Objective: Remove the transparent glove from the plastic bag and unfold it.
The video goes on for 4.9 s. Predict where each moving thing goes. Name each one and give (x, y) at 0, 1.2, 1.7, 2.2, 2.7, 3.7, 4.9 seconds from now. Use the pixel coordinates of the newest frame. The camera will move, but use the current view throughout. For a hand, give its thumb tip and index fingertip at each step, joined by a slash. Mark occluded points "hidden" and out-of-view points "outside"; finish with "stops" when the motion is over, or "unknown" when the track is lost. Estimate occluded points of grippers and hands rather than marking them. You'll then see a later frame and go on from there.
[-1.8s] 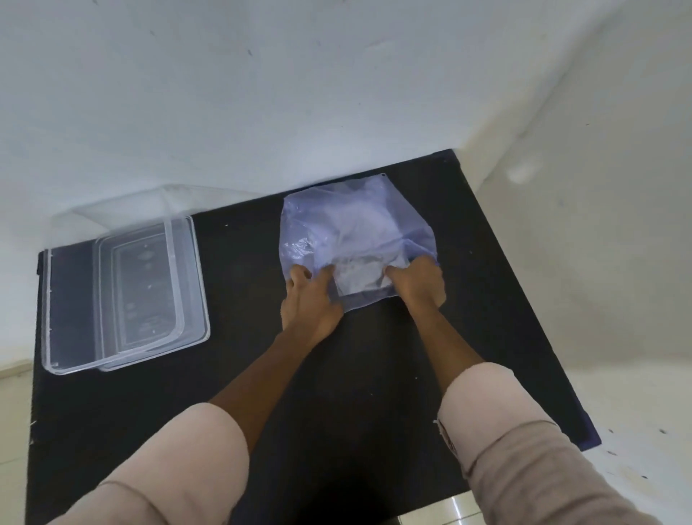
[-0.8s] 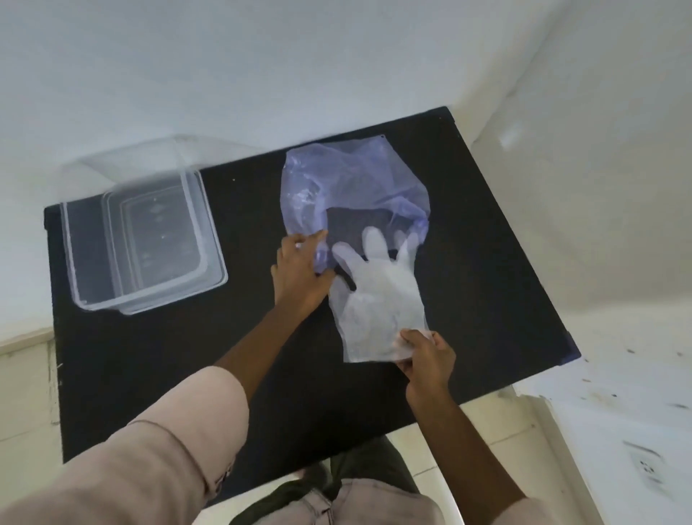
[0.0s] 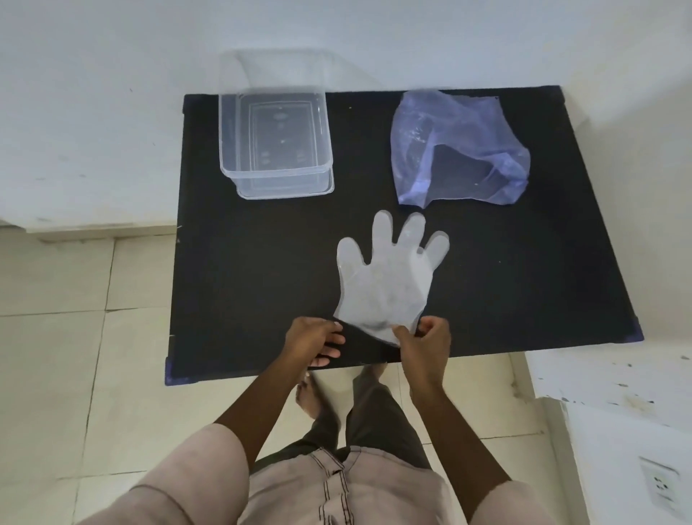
left hand: (334, 325)/(339, 330) (340, 304)/(340, 314) (317, 303)/(325, 315) (337, 308)/(334, 315) (350, 296)/(345, 302) (346, 296)/(349, 304) (335, 306)/(335, 309)
right hand: (395, 326)/(417, 319) (356, 338)/(364, 307) (356, 338)/(364, 307) (355, 338)/(364, 308) (347, 304)/(359, 298) (351, 299)/(355, 301) (394, 290)/(395, 288)

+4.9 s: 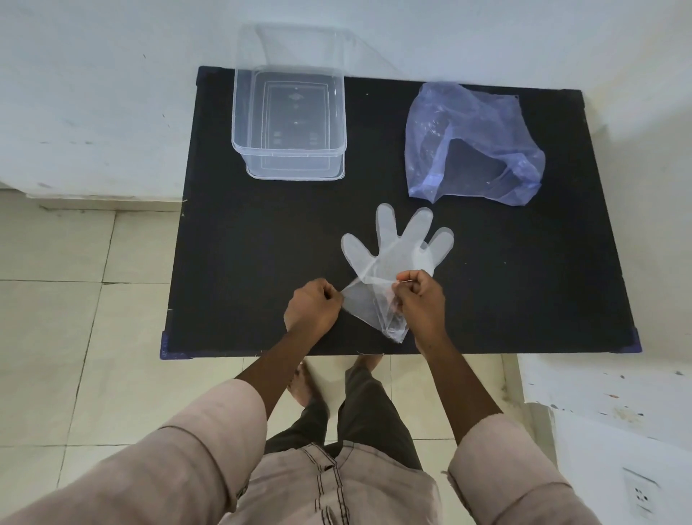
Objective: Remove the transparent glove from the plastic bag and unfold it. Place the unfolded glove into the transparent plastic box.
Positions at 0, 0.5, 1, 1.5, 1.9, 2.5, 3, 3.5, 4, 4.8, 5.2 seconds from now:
transparent plastic glove: (398, 265) (398, 259) (396, 262) (422, 252) (452, 215) (506, 188) (497, 214) (457, 182) (456, 171) (466, 180) (466, 190)
transparent plastic glove: (365, 303) (389, 276) stops
left hand: (336, 293)/(336, 296) (373, 346)/(365, 302) (374, 342)/(367, 296) (371, 349)/(357, 311) (373, 344)/(354, 315) (396, 294)/(396, 259) (479, 182)/(468, 178) (434, 141)/(426, 146) (378, 179)/(379, 168) (396, 135)/(399, 127) (426, 156)/(432, 163)
right hand: (397, 281)/(399, 279) (392, 278)/(389, 281) (411, 263)/(406, 265) (449, 223)/(441, 222) (492, 181)/(484, 180) (526, 145)/(520, 146) (494, 146)/(482, 152) (517, 164)/(512, 155) (539, 125)/(530, 127) (538, 130)/(526, 146) (542, 140)/(532, 156)

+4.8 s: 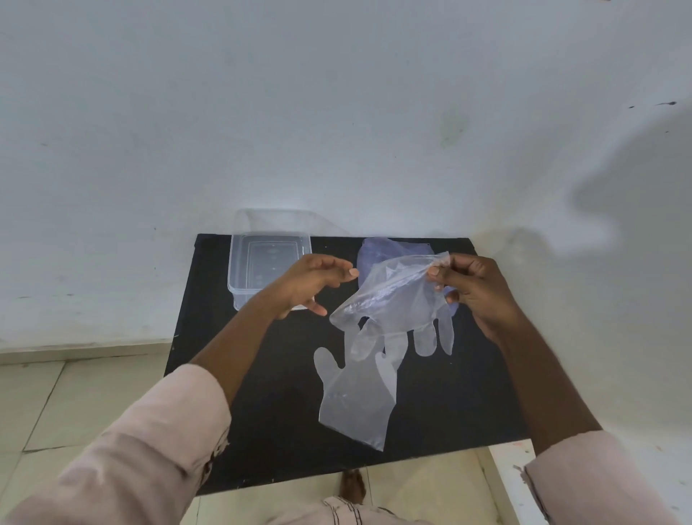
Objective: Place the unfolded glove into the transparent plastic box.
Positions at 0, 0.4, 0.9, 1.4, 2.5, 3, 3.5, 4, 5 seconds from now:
transparent plastic glove: (400, 298) (401, 304) (396, 303) (389, 298) (382, 291) (350, 266) (293, 221) (272, 183) (267, 180)
left hand: (354, 275)/(354, 270) (374, 286)/(378, 289) (372, 261)/(373, 266) (363, 261)/(366, 267) (351, 240)/(354, 247) (321, 223)/(325, 228) (261, 174)/(267, 176) (246, 177)/(252, 181) (242, 153)/(249, 157)
right hand: (431, 268)/(428, 276) (433, 274)/(431, 282) (435, 285)/(430, 288) (430, 281)/(426, 282) (422, 254)/(414, 253) (377, 229)/(371, 230) (317, 177)/(310, 180) (302, 178)/(295, 182) (294, 160)/(290, 166)

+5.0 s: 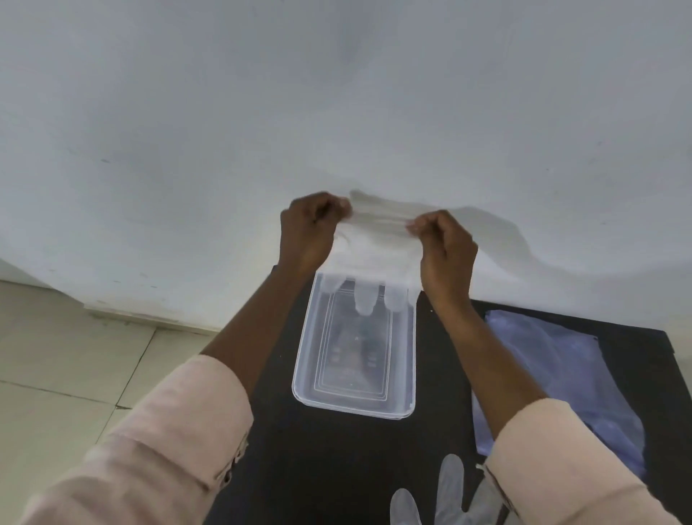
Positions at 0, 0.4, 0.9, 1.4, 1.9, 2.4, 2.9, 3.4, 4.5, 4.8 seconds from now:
transparent plastic glove: (373, 251) (370, 262) (363, 320) (361, 338) (370, 308) (375, 238) (363, 265) (359, 317) (356, 344) (356, 344)
left hand: (342, 205)/(352, 211) (344, 295)/(345, 299) (340, 353)/(331, 359) (329, 369)/(318, 374) (340, 277)/(340, 280) (343, 183)/(352, 191) (337, 308)/(337, 312) (333, 350)/(329, 359) (333, 362)/(323, 344) (337, 365)/(344, 340)
right hand: (423, 224)/(413, 232) (407, 306)/(399, 302) (386, 360)/(387, 363) (379, 371)/(381, 380) (401, 289)/(396, 290) (414, 184)/(401, 190) (384, 314)/(378, 316) (381, 361)/(379, 363) (385, 373)/(396, 356) (365, 361)/(372, 343)

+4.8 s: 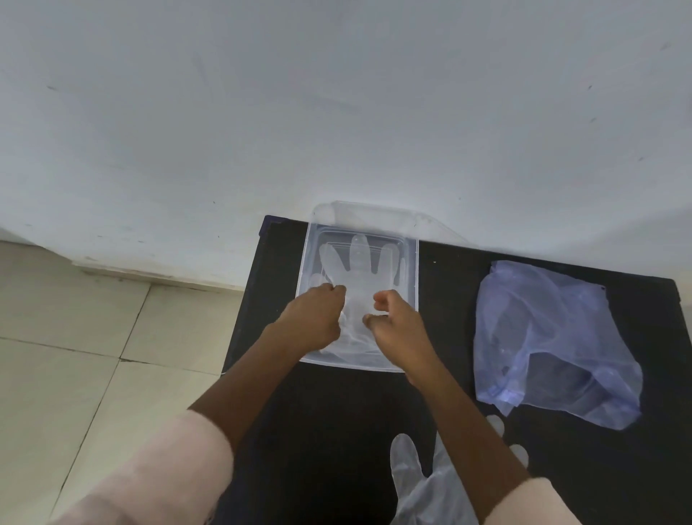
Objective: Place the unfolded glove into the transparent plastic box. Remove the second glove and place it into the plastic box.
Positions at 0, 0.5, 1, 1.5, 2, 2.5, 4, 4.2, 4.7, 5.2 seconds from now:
transparent plastic glove: (440, 493) (440, 493) (440, 493) (440, 493) (440, 493) (442, 489) (451, 477) (451, 472) (460, 475) (476, 485)
left hand: (336, 318)/(343, 293) (335, 275)/(346, 254) (318, 254)/(323, 242) (430, 335)/(438, 330) (455, 505)/(465, 503) outside outside outside/(417, 522) outside/(460, 514) (472, 518)/(467, 501)
right hand: (366, 315)/(372, 296) (369, 304)/(364, 290) (367, 288)/(361, 280) (455, 340)/(446, 331) (492, 524)/(485, 519) outside outside outside outside outside

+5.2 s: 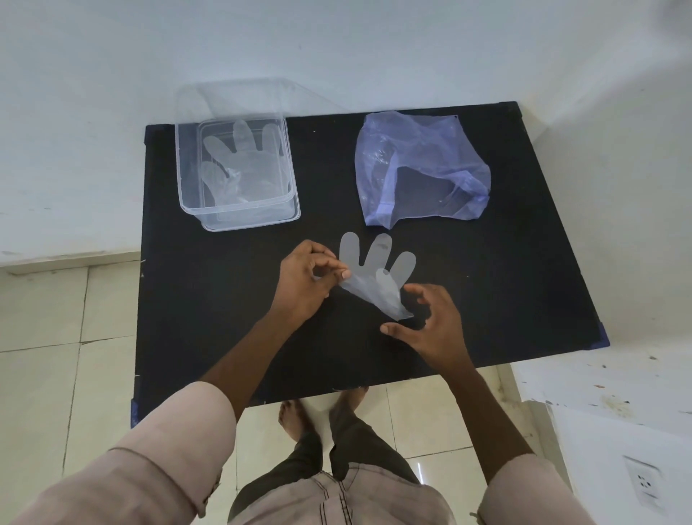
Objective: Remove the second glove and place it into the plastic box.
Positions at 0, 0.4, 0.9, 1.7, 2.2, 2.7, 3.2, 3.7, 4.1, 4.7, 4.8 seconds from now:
transparent plastic glove: (373, 281) (374, 281) (386, 243) (256, 147) outside (200, 98) (206, 103) (204, 110) (191, 116) stops
left hand: (347, 274)/(345, 267) (343, 269)/(338, 267) (350, 219)/(348, 222) (192, 87)/(202, 85) outside (200, 153)/(203, 161) (211, 170)/(211, 176) (214, 180)/(213, 192) (215, 175)/(211, 186) (192, 153)/(184, 142) (187, 153)/(178, 142)
right hand: (382, 323)/(405, 289) (406, 294)/(408, 288) (425, 228)/(421, 231) (301, 66)/(296, 78) outside (270, 156)/(268, 157) (272, 164)/(271, 163) (271, 167)/(272, 169) (266, 185)/(274, 180) (222, 143)/(230, 137) (217, 141)/(223, 130)

